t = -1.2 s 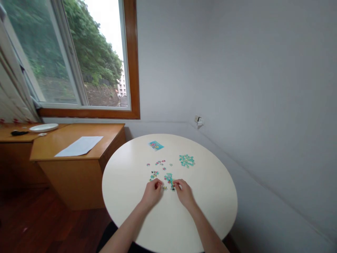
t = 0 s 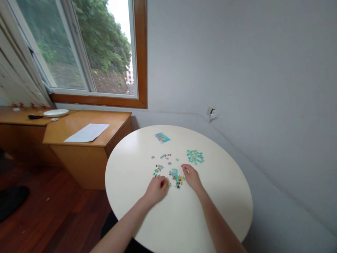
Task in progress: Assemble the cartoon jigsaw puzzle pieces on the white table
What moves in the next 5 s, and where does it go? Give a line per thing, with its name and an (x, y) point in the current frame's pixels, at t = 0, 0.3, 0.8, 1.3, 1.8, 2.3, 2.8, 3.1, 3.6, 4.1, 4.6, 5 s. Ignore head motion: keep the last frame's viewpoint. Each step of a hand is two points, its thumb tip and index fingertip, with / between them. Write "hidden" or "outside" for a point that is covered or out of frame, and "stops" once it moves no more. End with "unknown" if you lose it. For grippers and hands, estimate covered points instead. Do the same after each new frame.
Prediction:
left hand: (164, 184)/(168, 187) (164, 185)/(169, 187) (164, 185)/(169, 188) (165, 185)/(169, 189) (165, 183)/(165, 172) (159, 181)/(164, 181) (159, 180)/(163, 176) (162, 180)/(161, 178) (162, 182)/(162, 179) (160, 182)/(162, 179) (159, 181)/(163, 183) (160, 180)/(163, 183)

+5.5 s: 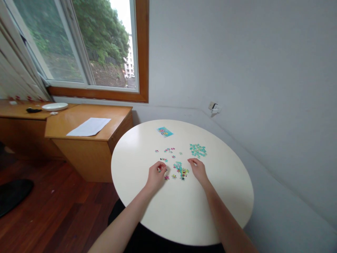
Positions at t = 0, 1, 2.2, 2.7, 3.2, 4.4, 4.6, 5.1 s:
yellow multicolored puzzle piece: (159, 169) (162, 171) (170, 175) (170, 172) stops
left hand: (165, 167)/(166, 168) (164, 165)/(164, 166) (167, 175)/(172, 176) (168, 169)/(170, 170) (169, 172)/(168, 172) stops

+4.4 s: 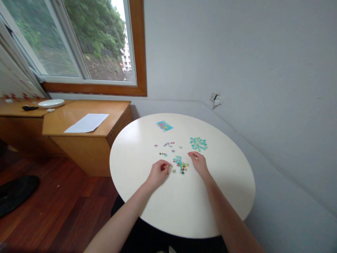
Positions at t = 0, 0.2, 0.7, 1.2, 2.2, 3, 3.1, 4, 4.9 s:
left hand: (169, 169)/(170, 167) (169, 169)/(170, 167) (170, 167)/(169, 166) (169, 167)/(169, 165) (169, 169)/(172, 169) (175, 172)/(178, 173) (176, 172)/(178, 174) (172, 173)/(176, 173) (173, 172)/(177, 174)
right hand: (190, 153)/(188, 155) (191, 153)/(188, 154) (192, 151)/(189, 151) (192, 152)/(187, 152) (192, 153)/(187, 152) (191, 153)/(187, 153) (191, 153)/(187, 153) (180, 171)/(178, 167) (179, 173)/(176, 169)

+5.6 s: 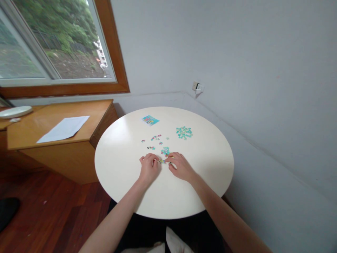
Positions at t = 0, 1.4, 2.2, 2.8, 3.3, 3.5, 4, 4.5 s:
left hand: (154, 161)/(159, 162) (161, 162)/(162, 162) (160, 162)/(163, 160) (159, 162)/(161, 164) (158, 165)/(162, 165) (158, 164)/(162, 165) (159, 163)/(162, 163) (162, 164)/(164, 163)
right hand: (170, 164)/(165, 162) (165, 162)/(165, 160) (163, 161)/(162, 163) (165, 164)/(164, 161) stops

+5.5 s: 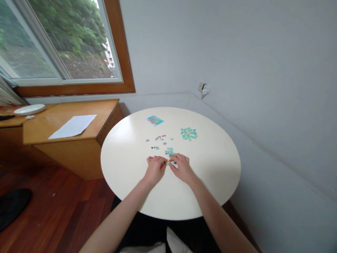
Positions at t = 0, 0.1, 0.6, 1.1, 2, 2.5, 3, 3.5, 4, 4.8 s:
left hand: (164, 164)/(167, 164) (164, 164)/(167, 164) (164, 164)/(166, 163) (164, 164)/(166, 163) (160, 162)/(162, 159) (154, 160)/(159, 159) (158, 162)/(158, 160) (158, 163)/(159, 162) stops
right hand: (170, 164)/(169, 162) (170, 164)/(169, 162) (171, 164)/(169, 162) (171, 166)/(169, 164) (172, 164)/(170, 157) (172, 164)/(170, 161) (168, 170)/(165, 164) stops

